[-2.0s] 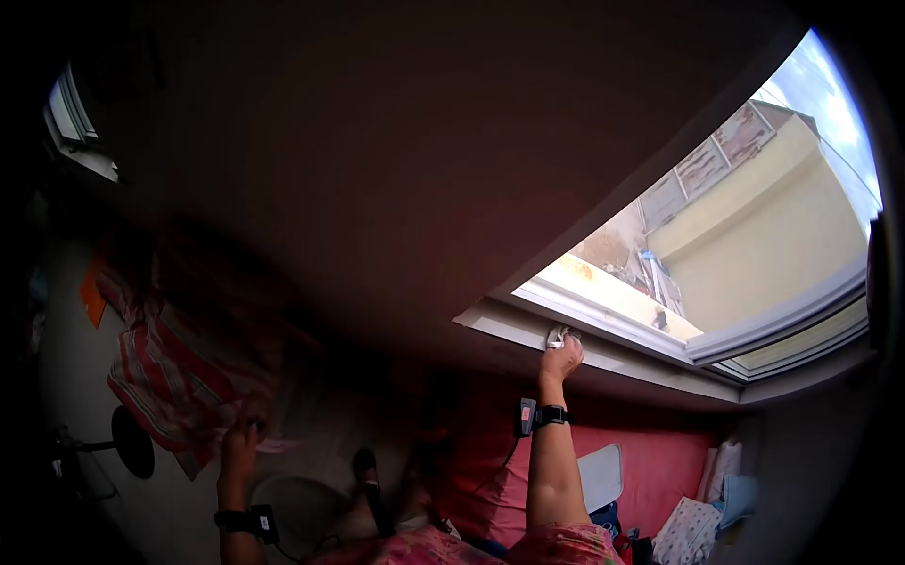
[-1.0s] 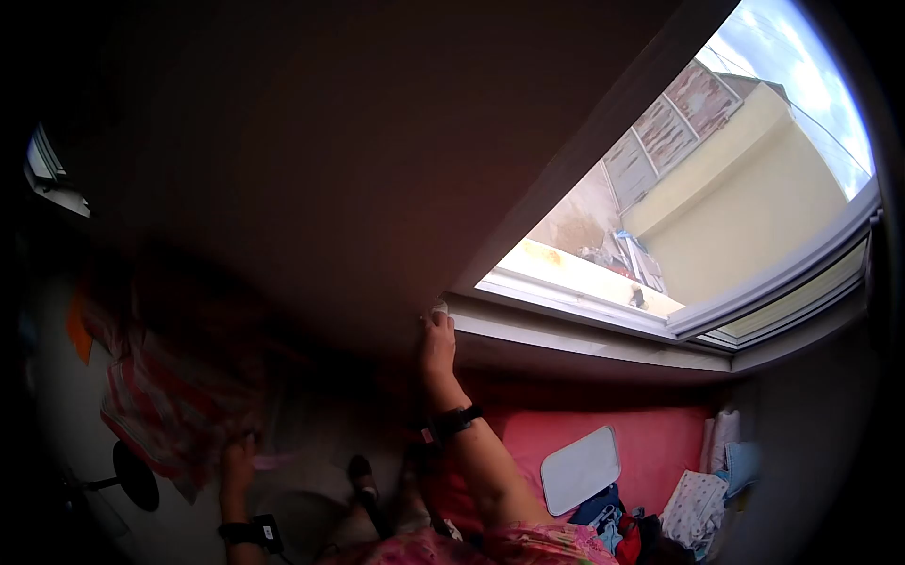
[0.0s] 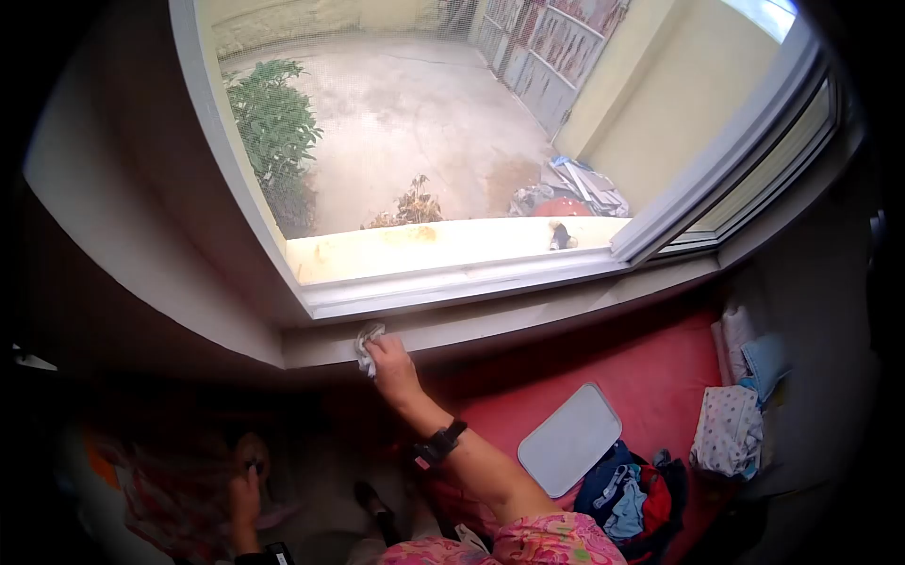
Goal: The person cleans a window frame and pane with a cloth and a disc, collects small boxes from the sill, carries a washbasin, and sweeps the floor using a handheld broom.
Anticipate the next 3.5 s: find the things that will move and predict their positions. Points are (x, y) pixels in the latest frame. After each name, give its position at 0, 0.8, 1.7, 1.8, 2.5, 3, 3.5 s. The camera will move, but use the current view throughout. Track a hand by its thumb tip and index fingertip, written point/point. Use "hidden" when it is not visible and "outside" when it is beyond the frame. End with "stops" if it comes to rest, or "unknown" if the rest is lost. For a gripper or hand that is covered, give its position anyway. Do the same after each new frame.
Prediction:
crumpled white cloth: (368, 347) (473, 295) (329, 310) (315, 318) (578, 294) (626, 261) (582, 270)
brown disc with blue label: (252, 458) (262, 441) (230, 486) (227, 493) hidden hidden (228, 467)
left hand: (252, 469)/(249, 476) (264, 455)/(262, 456) (234, 497)/(237, 506) (230, 505)/(232, 512) (210, 501)/(215, 505) (228, 482)/(207, 475) (233, 473)/(234, 493)
right hand: (383, 355)/(376, 341) (475, 295)/(482, 285) (335, 313)/(342, 304) (320, 320)/(319, 309) (573, 300)/(583, 291) (621, 265)/(629, 259) (587, 271)/(589, 269)

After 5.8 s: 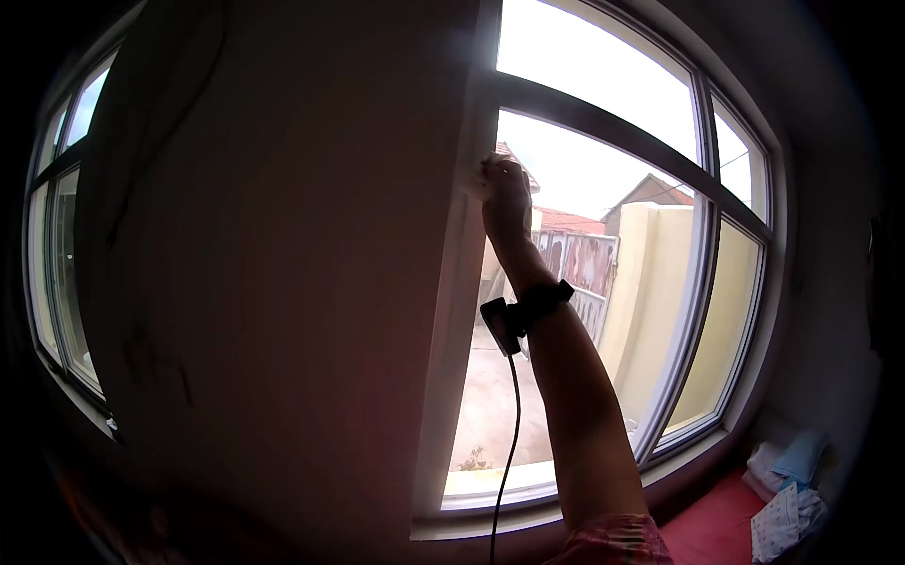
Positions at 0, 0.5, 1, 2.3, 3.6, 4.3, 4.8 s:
crumpled white cloth: (482, 172) (477, 180) (446, 481) outside outside outside outside
right hand: (487, 182)/(482, 166) (476, 196)/(470, 188) (443, 483)/(444, 476) outside outside outside outside

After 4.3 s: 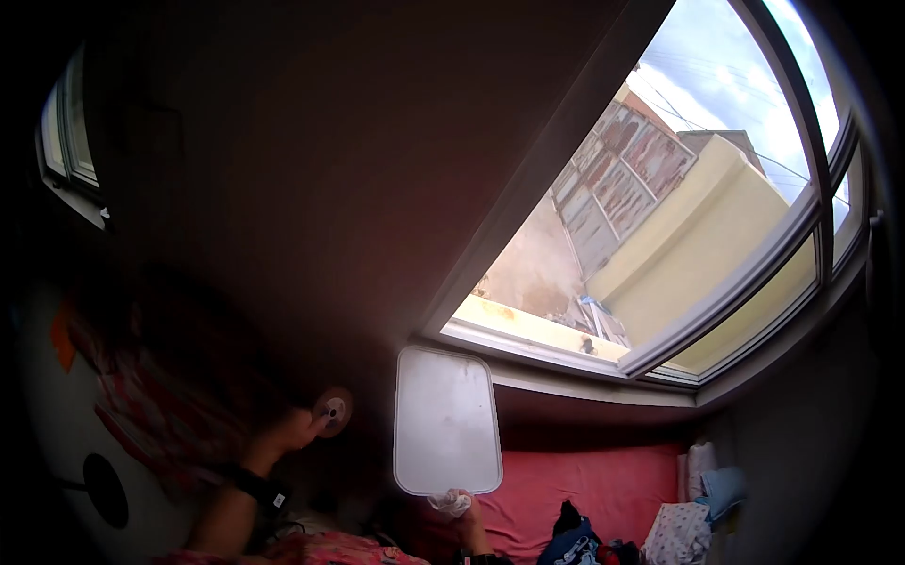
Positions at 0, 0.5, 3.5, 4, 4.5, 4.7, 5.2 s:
crumpled white cloth: (450, 503) (429, 494) hidden hidden (641, 63) (634, 76) (632, 305)
brown disc with blue label: (332, 412) (376, 421) hidden hidden (644, 22) (631, 27) (624, 253)
white rectangular tray: (447, 422) (434, 417) hidden hidden (425, 395) (423, 404) (429, 411)
left hand: (328, 420)/(317, 428) (370, 427)/(372, 429) unknown
right hand: (456, 488)/(442, 487) (431, 480)/(418, 482) unknown

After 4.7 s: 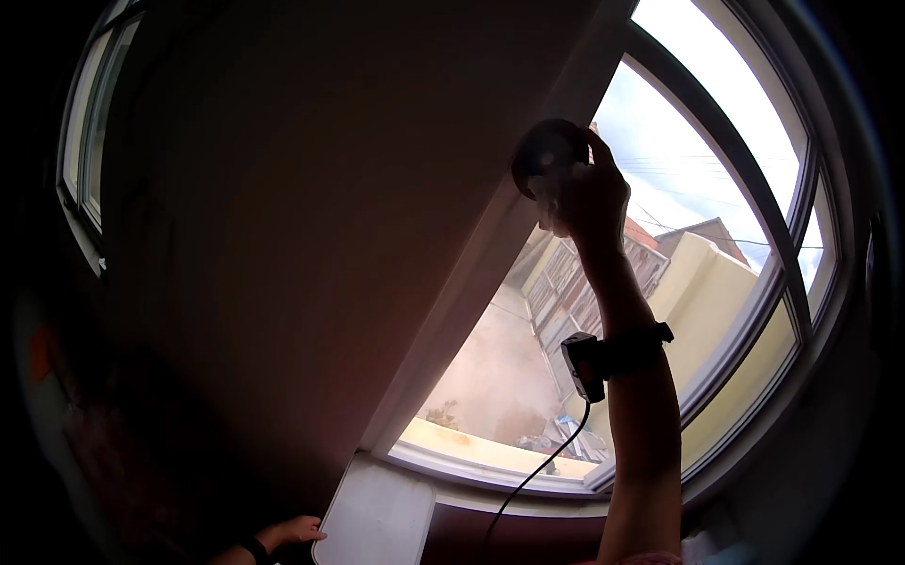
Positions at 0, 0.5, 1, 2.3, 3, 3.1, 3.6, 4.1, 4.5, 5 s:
crumpled white cloth: (552, 209) (561, 429) (538, 534) outside outside outside outside outside outside outside
brown disc with blue label: (549, 158) (552, 381) (540, 503) (413, 550) (414, 548) (415, 548) (414, 549) (413, 549) (414, 548) (423, 546)
left hand: (327, 537)/(327, 535) (323, 540)/(328, 534) (324, 540)/(331, 534) (282, 485)/(292, 491) (186, 426)/(229, 392) (185, 430)/(232, 394) (294, 490)/(296, 490) (312, 522)/(315, 527) (322, 525)/(328, 532) (323, 526)/(333, 533)
right hand: (545, 175)/(566, 157) (578, 387)/(586, 361) (548, 510)/(543, 503) (425, 549)/(417, 548) (426, 546)/(418, 543) (425, 546)/(418, 543) (427, 547)/(419, 545) (426, 549)/(418, 546) (427, 548)/(419, 545) (436, 545)/(430, 543)

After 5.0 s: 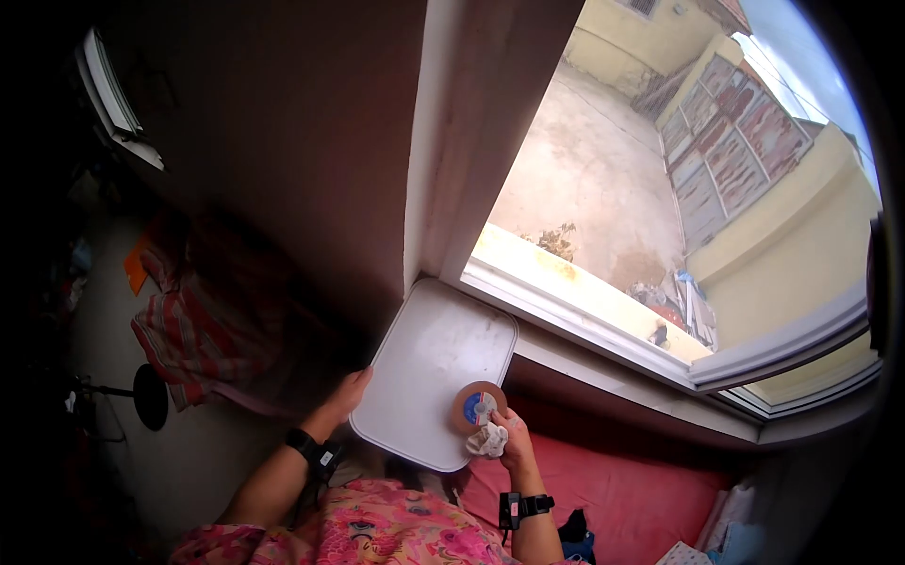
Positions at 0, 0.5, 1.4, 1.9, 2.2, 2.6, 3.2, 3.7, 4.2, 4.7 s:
crumpled white cloth: (486, 441) (482, 420) (460, 401) (567, 350) (524, 313) (484, 298) (636, 361) (608, 353) (694, 393) (663, 374)
brown disc with blue label: (479, 408) (469, 388) (398, 383) (390, 388) stops
right hand: (494, 411)/(489, 406) (486, 391)/(483, 393) (471, 370)/(468, 371) (568, 350)/(576, 347) (525, 317)/(530, 307) (493, 301)/(493, 295) (632, 367)/(640, 358) (612, 360)/(620, 350) (695, 396)/(702, 394) (664, 377)/(666, 371)

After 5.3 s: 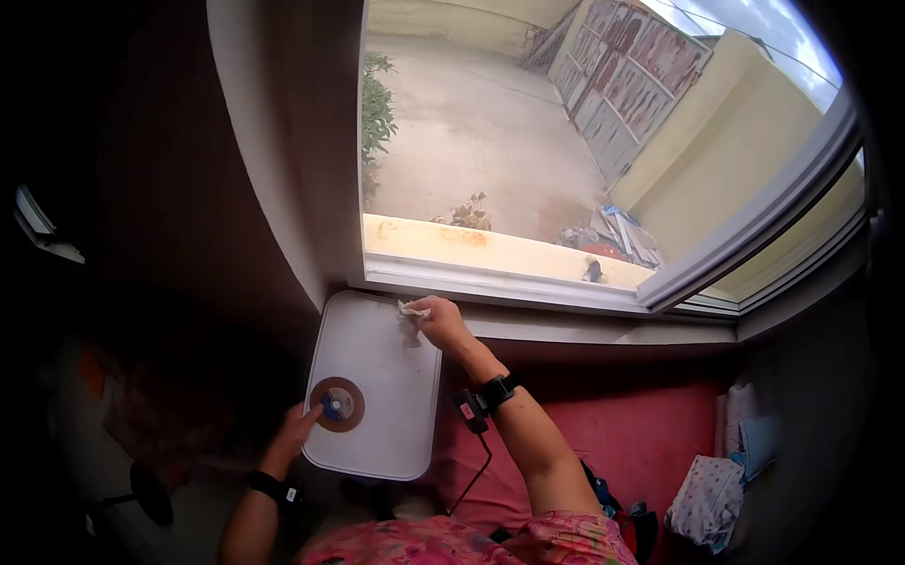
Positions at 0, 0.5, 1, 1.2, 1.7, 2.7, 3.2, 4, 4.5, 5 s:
crumpled white cloth: (413, 312) (396, 404) (403, 426) (421, 441) (428, 430) (370, 413) (388, 430) (198, 524) (132, 511) (119, 476)
brown disc with blue label: (337, 404) (299, 462) (227, 496) (227, 508) (270, 516) (292, 530) outside outside outside outside
white rectangular tray: (372, 386) (328, 444) (243, 464) (240, 475) (281, 483) (292, 494) (256, 535) outside outside (131, 546)
orange plastic bag: hidden hidden (354, 387) (354, 387) (354, 387) (354, 391) (348, 412) (208, 544) (145, 526) (106, 453)
left hand: (319, 408)/(325, 402) (284, 465)/(290, 458) (217, 505)/(222, 498) (217, 517)/(221, 509) (260, 524)/(262, 518) (280, 537)/(288, 538) outside outside outside unknown
right hand: (423, 314)/(418, 305) (406, 391)/(398, 383) (404, 404)/(404, 406) (407, 427)/(410, 424) (404, 438)/(403, 433) (365, 412)/(359, 403) (369, 440)/(372, 426) (187, 533)/(186, 524) (118, 509)/(119, 507) (109, 469)/(112, 469)

